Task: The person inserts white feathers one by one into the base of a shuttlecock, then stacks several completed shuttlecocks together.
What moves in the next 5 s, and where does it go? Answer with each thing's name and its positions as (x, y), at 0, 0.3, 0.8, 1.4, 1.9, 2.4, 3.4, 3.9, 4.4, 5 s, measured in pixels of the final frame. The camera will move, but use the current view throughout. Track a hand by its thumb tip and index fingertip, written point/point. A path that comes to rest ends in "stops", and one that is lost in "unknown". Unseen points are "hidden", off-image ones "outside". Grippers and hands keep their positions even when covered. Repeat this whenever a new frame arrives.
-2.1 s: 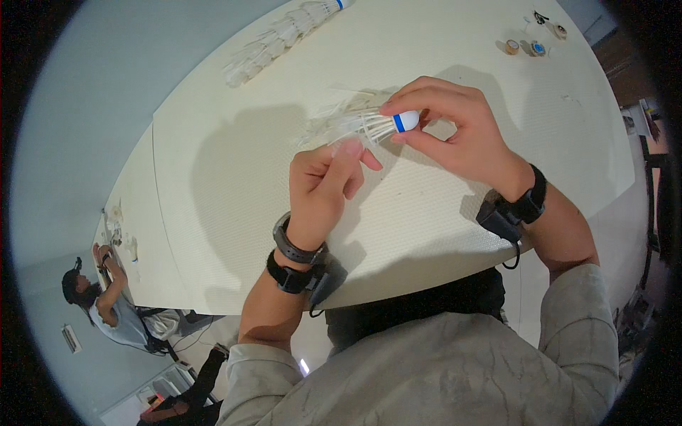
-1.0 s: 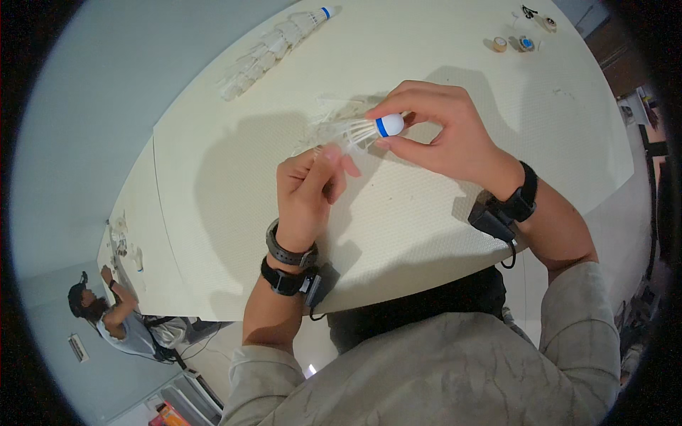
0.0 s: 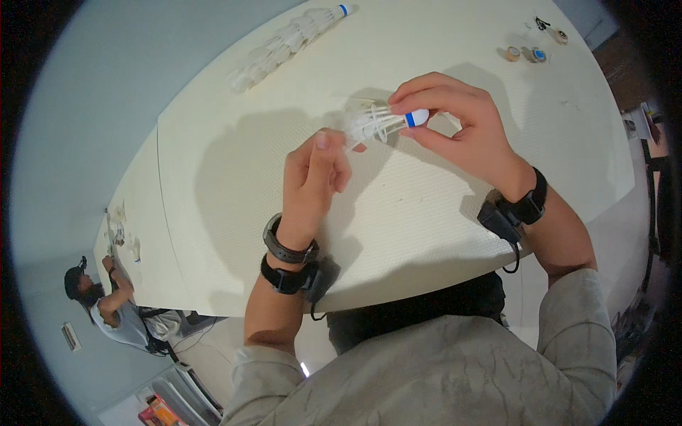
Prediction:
white shuttlecock with blue band: (392, 122) (387, 133) (390, 139) (396, 139) (434, 76) (405, 102) (396, 132) (421, 72) stops
white feather: hidden hidden hidden (364, 161) (328, 144) hidden hidden hidden hidden hidden
white feather: hidden hidden hidden hidden hidden hidden (365, 153) (336, 116) hidden hidden
left hand: (320, 128)/(359, 150) (348, 148)/(366, 177) (360, 159)/(359, 201) (359, 162)/(351, 208) (315, 153)/(334, 177) (318, 129)/(308, 132) (351, 157)/(357, 186) (324, 132)/(314, 127) (364, 142)/(336, 86) (348, 133)/(334, 93)
right hand: (410, 126)/(395, 105) (407, 136)/(393, 127) (404, 155)/(387, 128) (403, 155)/(393, 130) (429, 87)/(418, 63) (411, 114)/(397, 87) (406, 144)/(392, 120) (419, 80)/(411, 61) (418, 86)/(411, 70) (422, 86)/(420, 67)

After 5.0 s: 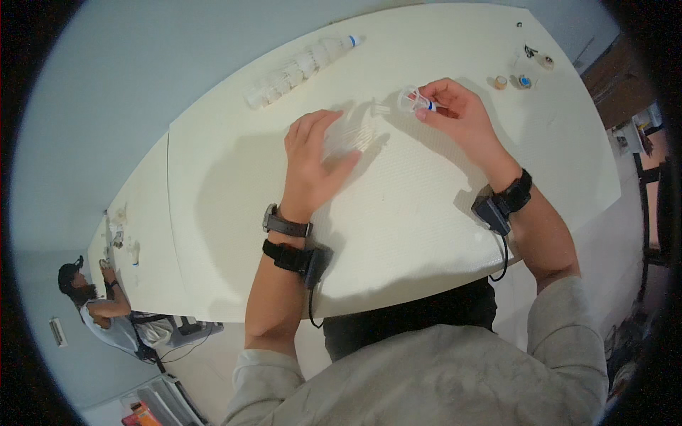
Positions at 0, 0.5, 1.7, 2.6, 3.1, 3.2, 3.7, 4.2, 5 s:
white shuttlecock with blue band: (417, 102) (414, 42) (393, 26) hidden hidden hidden hidden hidden hidden
white shuttlecock with blue band: (259, 98) (259, 98) (353, 123) (358, 134) (359, 133) (359, 132) (382, 103) (369, 109) (356, 131)
left hand: (350, 152)/(340, 116) (308, 131)/(299, 121) (345, 142)/(328, 128) (338, 148)/(340, 155) (339, 140)/(338, 161) (339, 140)/(337, 161) (319, 137)/(323, 150) (316, 140)/(314, 135) (332, 146)/(337, 150)
right hand: (417, 112)/(416, 95) (412, 48)/(417, 32) (358, 146)/(360, 114) (365, 146)/(366, 124) (367, 137)/(370, 127) (367, 136)/(370, 127) (394, 100)/(394, 96) (381, 113)/(382, 101) (365, 141)/(363, 122)

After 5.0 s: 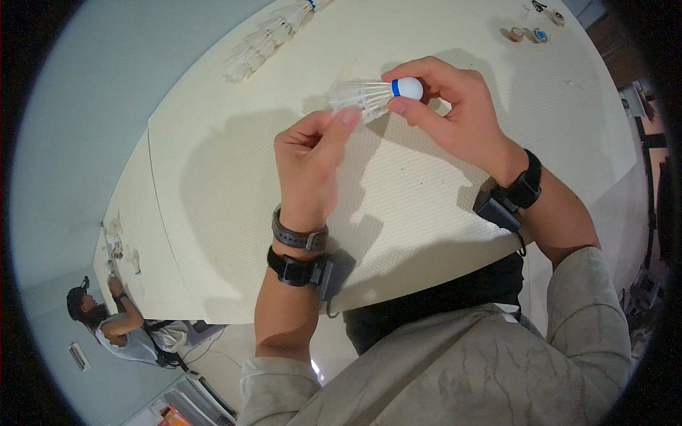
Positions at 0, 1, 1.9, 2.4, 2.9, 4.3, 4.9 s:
white shuttlecock with blue band: (378, 95) (414, 38) (373, 95) (368, 97) (368, 101) stops
white feather: (361, 108) (337, 95) hidden hidden hidden hidden hidden
left hand: (348, 116)/(354, 120) (305, 103)/(311, 108) (324, 104)/(345, 132) (352, 112)/(352, 126) (346, 119)/(348, 131) (346, 116)/(354, 125) (347, 116)/(348, 133)
right hand: (392, 107)/(387, 84) (430, 43)/(417, 28) (389, 105)/(375, 76) (388, 109)/(376, 82) (390, 109)/(378, 83) (395, 107)/(377, 86) (395, 114)/(376, 94)

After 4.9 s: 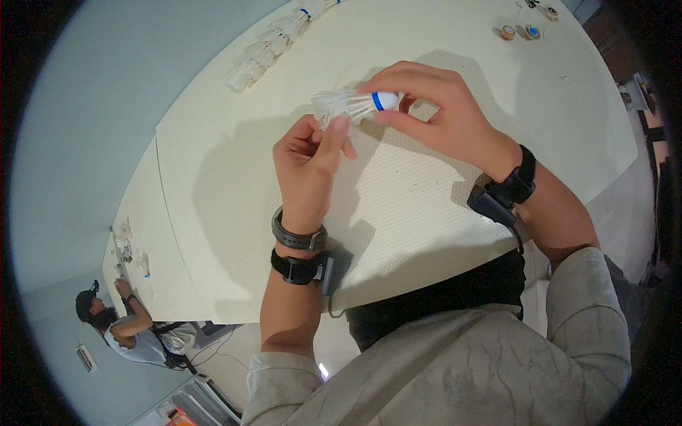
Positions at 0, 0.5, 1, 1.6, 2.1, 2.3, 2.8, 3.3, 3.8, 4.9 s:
white shuttlecock with blue band: (360, 105) (387, 57) (369, 80) (362, 109) (361, 106) (389, 61) (377, 74) (365, 101) (361, 106) (404, 54)
white feather: (347, 116) (329, 100) hidden hidden hidden hidden hidden hidden hidden hidden
white feather: hidden hidden hidden hidden (348, 114) (327, 103) hidden hidden hidden hidden
white feather: hidden hidden hidden hidden hidden hidden hidden hidden (351, 116) (325, 106)
left hand: (339, 119)/(341, 135) (309, 110)/(310, 113) (330, 115)/(320, 105) (345, 118)/(349, 132) (341, 116)/(346, 133) (311, 113)/(320, 120) (333, 109)/(325, 99) (302, 105)/(336, 125) (346, 117)/(353, 128) (316, 117)/(324, 120)
right hand: (384, 115)/(364, 97) (400, 69)/(392, 48) (389, 89)/(378, 69) (385, 114)/(370, 98) (385, 110)/(370, 92) (403, 67)/(393, 48) (391, 84)/(380, 64) (386, 105)/(374, 87) (383, 114)/(371, 97) (406, 66)/(399, 53)

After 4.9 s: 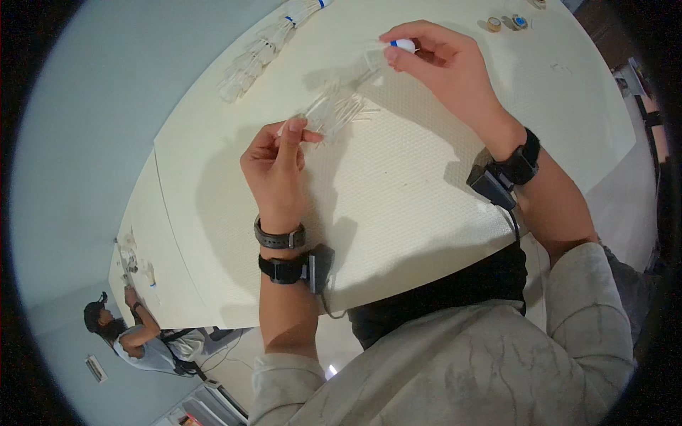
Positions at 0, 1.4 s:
white shuttlecock with blue band: (384, 52) (348, 108)
left hand: (302, 121)/(310, 124) (331, 124)/(346, 137)
right hand: (386, 64)/(378, 52) (369, 118)/(353, 91)

